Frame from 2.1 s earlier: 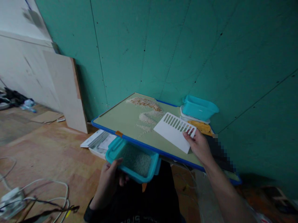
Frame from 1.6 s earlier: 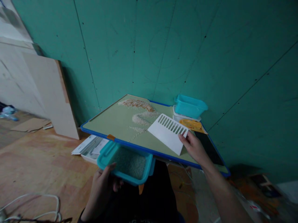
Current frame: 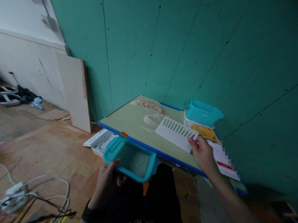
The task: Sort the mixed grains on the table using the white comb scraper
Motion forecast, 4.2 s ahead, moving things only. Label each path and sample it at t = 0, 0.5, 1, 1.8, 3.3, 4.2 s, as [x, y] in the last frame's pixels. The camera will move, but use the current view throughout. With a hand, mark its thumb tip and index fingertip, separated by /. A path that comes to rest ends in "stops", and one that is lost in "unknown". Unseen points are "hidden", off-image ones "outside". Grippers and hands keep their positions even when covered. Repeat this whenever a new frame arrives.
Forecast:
white slotted comb scraper: [176, 133] [159, 127] [153, 124] [157, 131] [167, 137] [152, 135]
right hand: [187, 138]/[192, 145] [170, 129]/[173, 134] [163, 126]/[168, 132] [169, 134]/[173, 139] [179, 137]/[180, 142] [163, 132]/[166, 138]

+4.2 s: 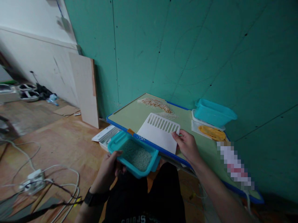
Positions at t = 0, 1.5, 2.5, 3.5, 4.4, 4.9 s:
white slotted comb scraper: [159, 133] [159, 126] hidden [172, 129] [163, 131] [200, 137]
teal plastic container with rice: [134, 155] [139, 157] [142, 159] [138, 157] [135, 156] [137, 161]
left hand: [124, 151]/[117, 168] [128, 152]/[123, 170] [131, 154]/[125, 175] [127, 153]/[122, 171] [124, 153]/[118, 172] [125, 156]/[122, 178]

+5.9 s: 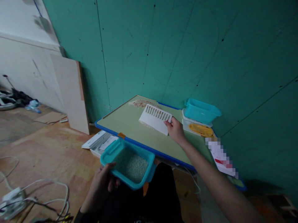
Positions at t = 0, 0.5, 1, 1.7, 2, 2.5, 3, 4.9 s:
white slotted comb scraper: [156, 119] [151, 122] [167, 128] [162, 137] [163, 138] [164, 130] [152, 134] [158, 129]
teal plastic container with rice: [128, 164] [127, 160] [133, 164] [136, 164] [134, 164] [131, 162] [130, 159] [126, 160]
left hand: [115, 161]/[111, 183] [115, 158]/[109, 178] [121, 162]/[116, 185] [123, 161]/[119, 184] [122, 161]/[117, 183] [119, 160]/[114, 181] [119, 157]/[112, 175] [114, 155]/[107, 173]
right hand: [164, 121]/[166, 123] [159, 123]/[161, 123] [175, 128]/[178, 130] [171, 137]/[174, 139] [173, 137]/[175, 139] [172, 129]/[176, 132] [161, 133]/[164, 135] [167, 130]/[170, 131]

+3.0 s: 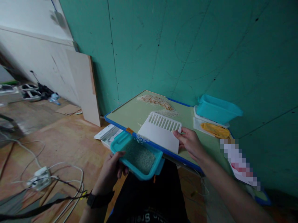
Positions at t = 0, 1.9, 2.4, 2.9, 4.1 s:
white slotted comb scraper: [161, 131] [167, 126] [192, 131] [187, 129] [174, 123]
teal plastic container with rice: [137, 155] [134, 155] [144, 158] [141, 161] [137, 160]
left hand: [126, 152]/[119, 169] [122, 150]/[115, 166] [133, 152]/[129, 169] [131, 155]/[125, 175] [127, 155]/[120, 179]
right hand: [171, 131]/[174, 134] [178, 129]/[180, 130] [202, 137]/[207, 145] [197, 136]/[201, 143] [182, 130]/[182, 133]

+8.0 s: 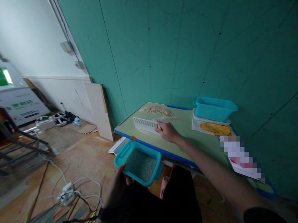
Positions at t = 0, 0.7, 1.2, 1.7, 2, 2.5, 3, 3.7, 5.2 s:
white slotted comb scraper: [147, 126] [151, 125] [155, 122] [167, 125] [167, 128] [162, 135] [159, 136] [161, 130] [146, 131]
teal plastic container with rice: hidden [139, 164] [139, 164] [140, 163] [142, 164] [142, 162] [142, 161] [137, 160] [131, 159]
right hand: [156, 129]/[155, 129] [158, 128]/[159, 130] [162, 126]/[161, 113] [170, 122]/[174, 116] [172, 126]/[171, 119] [166, 133]/[165, 127] [164, 134]/[163, 128] [164, 128]/[163, 124] [150, 128]/[148, 124]

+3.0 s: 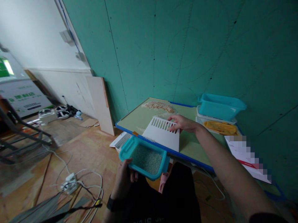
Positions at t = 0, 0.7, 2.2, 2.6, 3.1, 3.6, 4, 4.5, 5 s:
white slotted comb scraper: [162, 133] [164, 127] [149, 127] [148, 128] [169, 122] [197, 131] [182, 124] [165, 116] [159, 115]
teal plastic container with rice: [144, 157] [139, 156] [133, 154] [131, 154] [132, 158] [133, 157] [133, 159] stops
left hand: [133, 157]/[130, 177] [127, 156]/[123, 172] [121, 152]/[116, 169] [120, 152]/[116, 170] [120, 156]/[116, 176] [122, 155]/[120, 175] [122, 157]/[120, 178] stops
right hand: [167, 131]/[167, 125] [168, 124]/[167, 120] [153, 124]/[151, 120] [151, 125]/[150, 120] [173, 119]/[172, 112] [204, 128]/[199, 122] [188, 122]/[183, 116] [170, 113]/[166, 109] [163, 114]/[159, 109]

